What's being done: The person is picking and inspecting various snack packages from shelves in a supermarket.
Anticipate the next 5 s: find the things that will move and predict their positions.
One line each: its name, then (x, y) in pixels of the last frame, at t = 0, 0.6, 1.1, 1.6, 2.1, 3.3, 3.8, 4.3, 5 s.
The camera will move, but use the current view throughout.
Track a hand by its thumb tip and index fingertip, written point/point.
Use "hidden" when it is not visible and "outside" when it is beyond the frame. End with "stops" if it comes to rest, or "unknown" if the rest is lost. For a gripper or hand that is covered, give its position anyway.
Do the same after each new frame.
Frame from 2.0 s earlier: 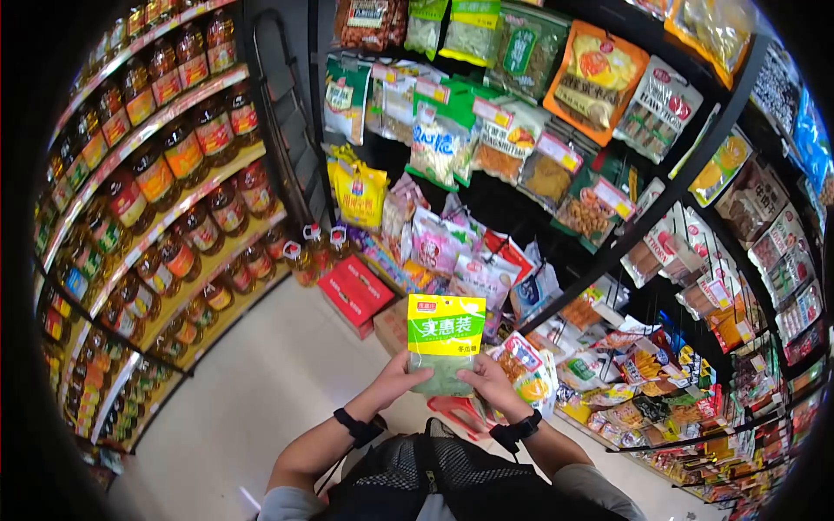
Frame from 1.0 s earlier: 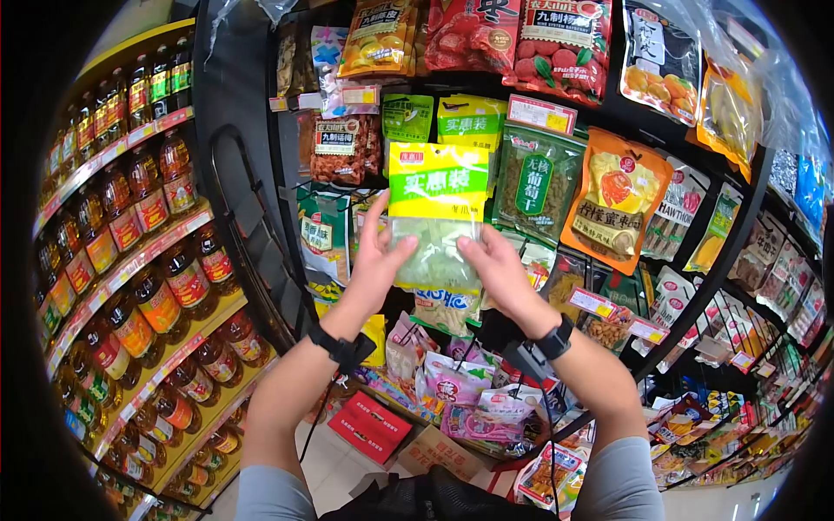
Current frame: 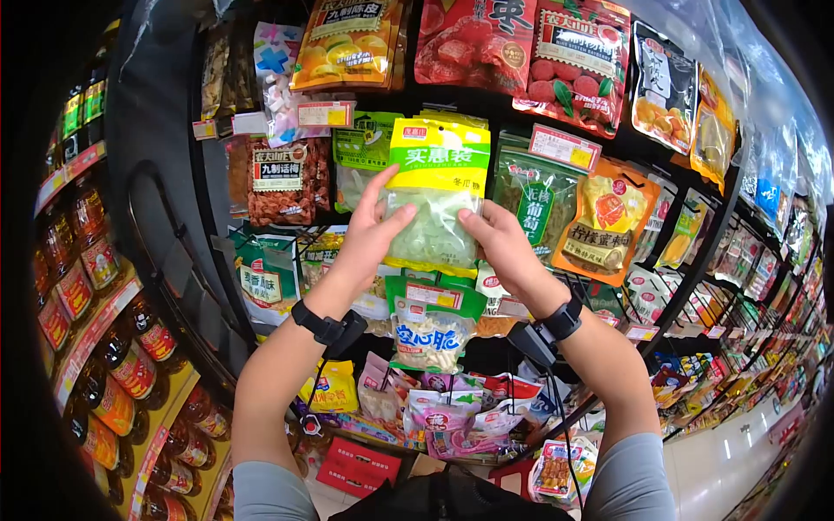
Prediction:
yellow-green winter melon candy bag: (437, 193) (435, 183) (439, 174) (435, 170) (435, 170) (435, 170) (435, 170) hidden hidden
brown preserved plum bag: (285, 178) (285, 178) (285, 178) (285, 178) (282, 177) (247, 260) (482, 429) (572, 488) (624, 472)
left hand: (414, 208)/(400, 170) (421, 197)/(413, 163) (412, 198)/(400, 162) (280, 215)/(275, 202) (260, 198)/(254, 196) (234, 311)/(228, 287) (444, 449)/(449, 439) (530, 498)/(538, 490) (580, 479)/(579, 475)
right hand: (461, 212)/(451, 211) (455, 200)/(453, 202) (453, 203)/(459, 205) (387, 232)/(386, 219) (297, 198)/(308, 188) (285, 286)/(280, 277) (482, 455)/(485, 439) (552, 513)/(556, 503) (605, 489)/(608, 483)

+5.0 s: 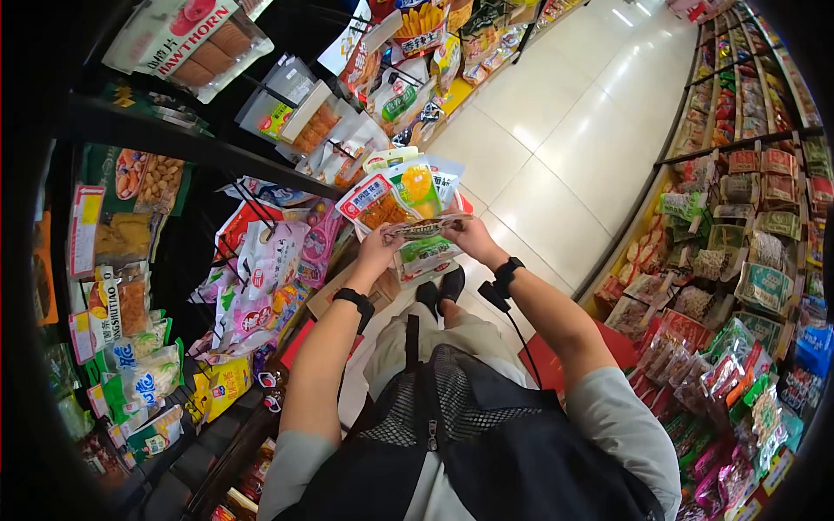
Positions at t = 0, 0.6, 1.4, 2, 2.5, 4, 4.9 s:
white and green hawthorn burger bag: hidden hidden hidden (384, 177) (393, 190) (418, 168) (500, 196)
green-yellow dried mango bag: (417, 188) (417, 188) (417, 188) (420, 201) (428, 220) (410, 209) (421, 181)
orange snack pack with red-white-blue top: (378, 208) (378, 208) (378, 208) (362, 220) (380, 243) hidden (391, 203)
left hand: (401, 239)/(398, 230) (395, 238)/(391, 231) (378, 246)/(379, 232) (397, 198)/(400, 194) (410, 236)/(417, 230) (392, 211)/(388, 193) (484, 228)/(486, 212)
right hand: (443, 235)/(440, 219) (452, 224)/(448, 211) (471, 232)/(467, 223) (445, 161)/(446, 159) (413, 189)/(412, 179) (457, 158)/(460, 163) (528, 238)/(516, 218)

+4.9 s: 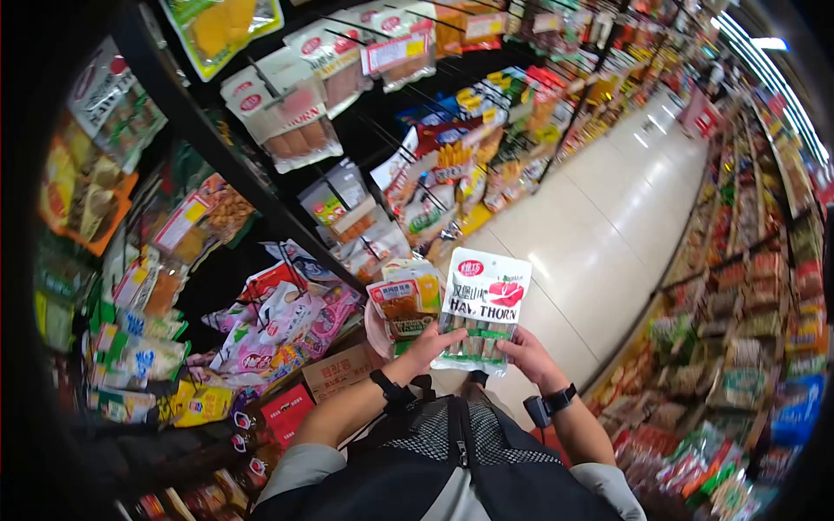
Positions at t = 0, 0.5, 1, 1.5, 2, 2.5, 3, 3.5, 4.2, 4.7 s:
white and green hawthorn burger bag: (481, 310) (482, 279) (388, 307) (328, 338) (332, 328) (351, 293) (463, 111) outside outside outside
left hand: (464, 332)/(469, 321) (458, 301)/(467, 295) (374, 334)/(379, 313) (313, 362)/(332, 342) (317, 346)/(333, 330) (342, 322)/(355, 302) (472, 186)/(457, 163) outside outside outside
right hand: (498, 345)/(493, 330) (509, 304)/(498, 290) (432, 318)/(416, 304) (375, 342)/(364, 330) (377, 337)/(368, 325) (403, 314)/(392, 298) (515, 145)/(496, 138) outside outside outside

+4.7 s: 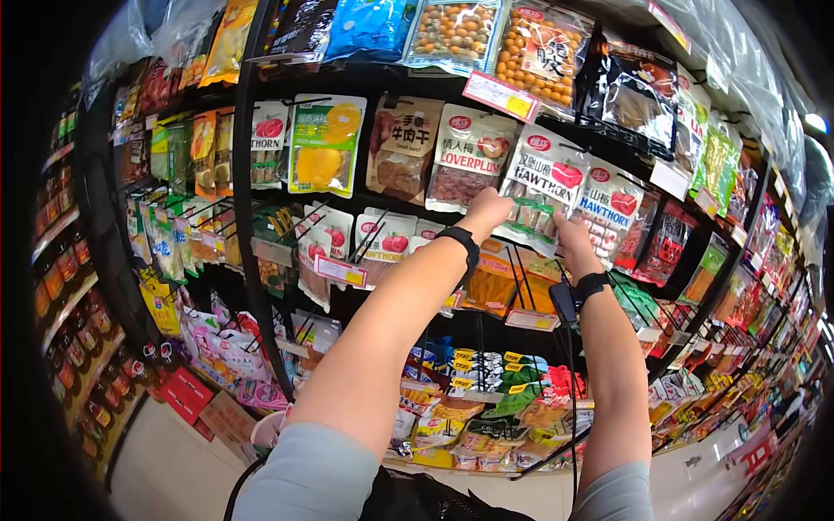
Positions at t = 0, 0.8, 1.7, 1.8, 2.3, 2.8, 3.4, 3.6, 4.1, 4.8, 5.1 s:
white Loverplum bag: (470, 160) (470, 160) (470, 160) (470, 160) (470, 160) (470, 160) (465, 163) (461, 163) (464, 175) (382, 379) (365, 446)
left hand: (508, 201)/(497, 202) (382, 191)/(378, 186) (296, 157)/(293, 158) (295, 155)/(302, 155) (294, 158)/(296, 161) (314, 157)/(304, 154) (445, 164)/(437, 166) (440, 160)/(444, 168) (430, 163)/(445, 162) (357, 402)/(361, 375) (343, 459)/(346, 443)
right hand: (554, 213)/(552, 215) (519, 244)/(517, 242) (340, 162)/(345, 158) (338, 159)/(338, 158) (330, 169)/(333, 166) (475, 194)/(485, 185) (476, 179)/(481, 178) (475, 173)/(473, 171) (495, 184)/(489, 169) (413, 407)/(410, 381) (381, 461)/(378, 456)

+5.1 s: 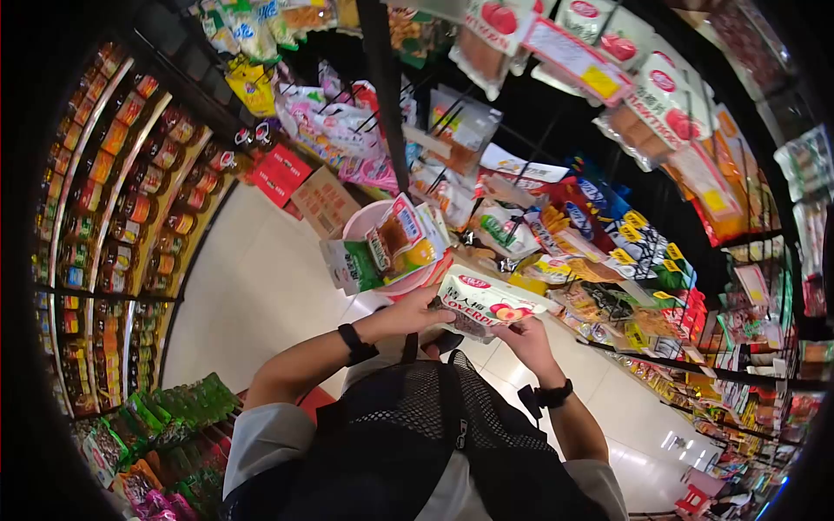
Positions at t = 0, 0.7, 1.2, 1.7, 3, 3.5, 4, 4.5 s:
white Loverplum bag: (485, 306) (377, 261) (379, 252) (375, 241) hidden hidden hidden (388, 227)
green-yellow dried mango bag: (421, 247) (421, 247) (421, 247) (421, 247) (410, 242) (432, 247) (418, 177) hidden
left hand: (451, 316)/(461, 293) (355, 250)/(365, 241) (366, 237)/(374, 232) (371, 211)/(381, 207) (407, 207)/(419, 198) (400, 228)/(410, 229) (345, 171)/(370, 165) unknown
right hand: (494, 329)/(493, 318) (380, 275)/(385, 263) (384, 268)/(389, 260) (411, 276)/(414, 269) (424, 248)/(427, 248) (459, 253)/(464, 253) (405, 258)/(425, 231) unknown

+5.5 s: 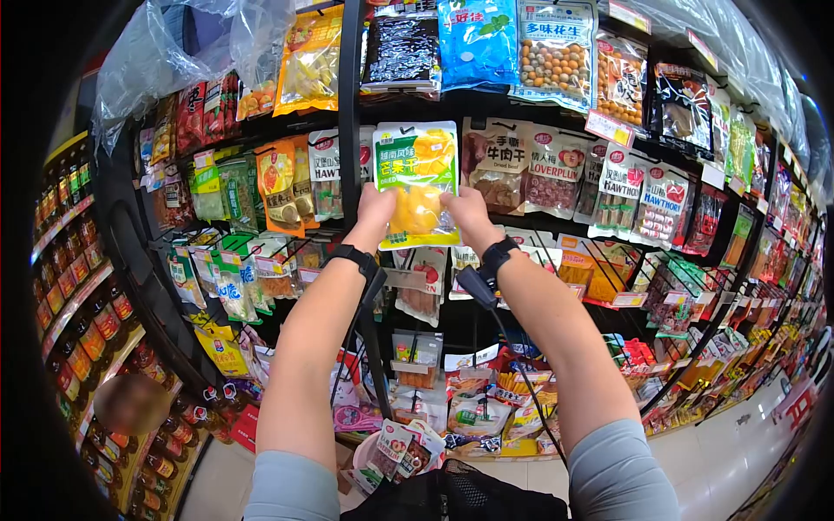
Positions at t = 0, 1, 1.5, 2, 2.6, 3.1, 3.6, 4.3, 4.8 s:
white and red hawthorn slices bag: (422, 287) (422, 287) (422, 287) (421, 279) (421, 313) (411, 338) (403, 434) (398, 459) (400, 452)
left hand: (393, 191)/(389, 185) (400, 213)/(378, 196) (418, 328)/(412, 314) (411, 286)/(397, 271) (405, 313)/(404, 302) (387, 337)/(390, 325) (383, 430)/(388, 423) (382, 452)/(379, 441) (383, 455)/(380, 451)
right hand: (442, 196)/(440, 196) (491, 234)/(489, 226) (470, 340)/(471, 332) (430, 296)/(432, 290) (451, 310)/(446, 309) (439, 333)/(436, 334) (420, 441)/(416, 433) (408, 471)/(412, 471) (427, 470)/(432, 469)

